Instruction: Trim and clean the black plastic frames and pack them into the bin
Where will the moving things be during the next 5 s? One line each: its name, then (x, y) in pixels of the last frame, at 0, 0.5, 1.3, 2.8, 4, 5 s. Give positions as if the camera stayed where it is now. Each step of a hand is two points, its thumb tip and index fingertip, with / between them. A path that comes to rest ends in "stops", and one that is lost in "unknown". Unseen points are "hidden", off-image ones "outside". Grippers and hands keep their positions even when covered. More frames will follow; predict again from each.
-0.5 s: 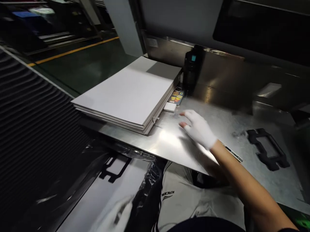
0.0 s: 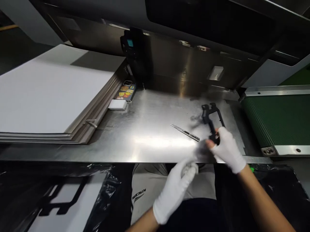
black plastic frame: (214, 122) (149, 202) (164, 204) (160, 204) (144, 211) (183, 139)
utility knife: (186, 133) (182, 133) (173, 225) (181, 224) (209, 190) (185, 149)
left hand: (197, 167)/(200, 163) (151, 208)/outside (170, 228)/(171, 230) (176, 223)/(168, 229) (140, 214)/outside (181, 136)/(181, 152)
right hand: (205, 141)/(211, 136) (183, 133)/(185, 132) (167, 221)/(171, 231) (178, 223)/outside (206, 192)/(209, 206) (188, 151)/(184, 147)

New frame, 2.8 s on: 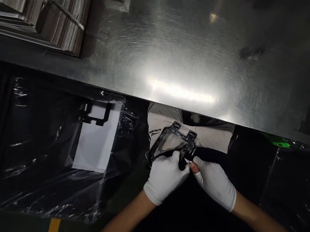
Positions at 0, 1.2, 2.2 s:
black plastic frame: (173, 143) (160, 156) (275, 61)
utility knife: (192, 164) (234, 152) (217, 98)
left hand: (187, 160)/(179, 161) (155, 157)/(165, 182) (240, 67)/(227, 99)
right hand: (190, 164)/(193, 171) (231, 153)/(226, 162) (220, 103)/(213, 97)

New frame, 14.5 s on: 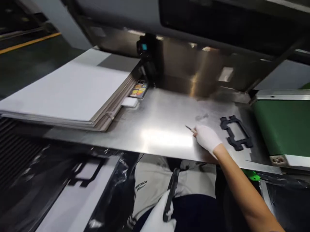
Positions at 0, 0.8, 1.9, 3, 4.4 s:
black plastic frame: hidden (172, 188) (170, 185) (158, 197) (133, 186)
utility knife: (194, 131) (173, 205) (184, 194) (174, 216) (210, 173)
right hand: (196, 134)/(196, 134) (170, 201)/(169, 214) (177, 195)/(185, 205) (173, 215)/(181, 230) (206, 173)/(206, 179)

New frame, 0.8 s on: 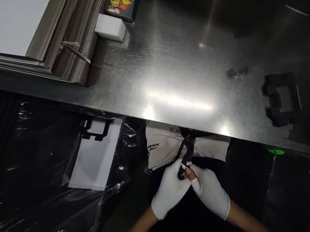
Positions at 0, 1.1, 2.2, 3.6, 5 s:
black plastic frame: (186, 155) (184, 154) (171, 160) (142, 172) (127, 122)
utility knife: (189, 171) (203, 166) (191, 181) (242, 153) (218, 98)
left hand: (189, 174)/(190, 171) (187, 172)/(191, 167) (184, 178)/(178, 177) (132, 188)/(148, 215) (47, 101)/(126, 141)
right hand: (187, 170)/(183, 175) (196, 168)/(201, 174) (190, 182)/(197, 190) (239, 153)/(230, 155) (175, 113)/(174, 108)

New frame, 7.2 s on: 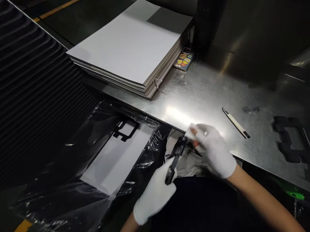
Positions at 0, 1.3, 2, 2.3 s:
black plastic frame: (176, 159) (181, 155) (172, 165) (171, 167)
white sponge block: (192, 133) (182, 181) (179, 167) (182, 162)
left hand: (170, 191)/(173, 180) (182, 187)/(184, 162) (172, 193)/(177, 165) (169, 195)/(177, 167)
right hand: (192, 144)/(187, 132) (186, 183)/(178, 166) (176, 185)/(165, 170) (178, 177)/(168, 161)

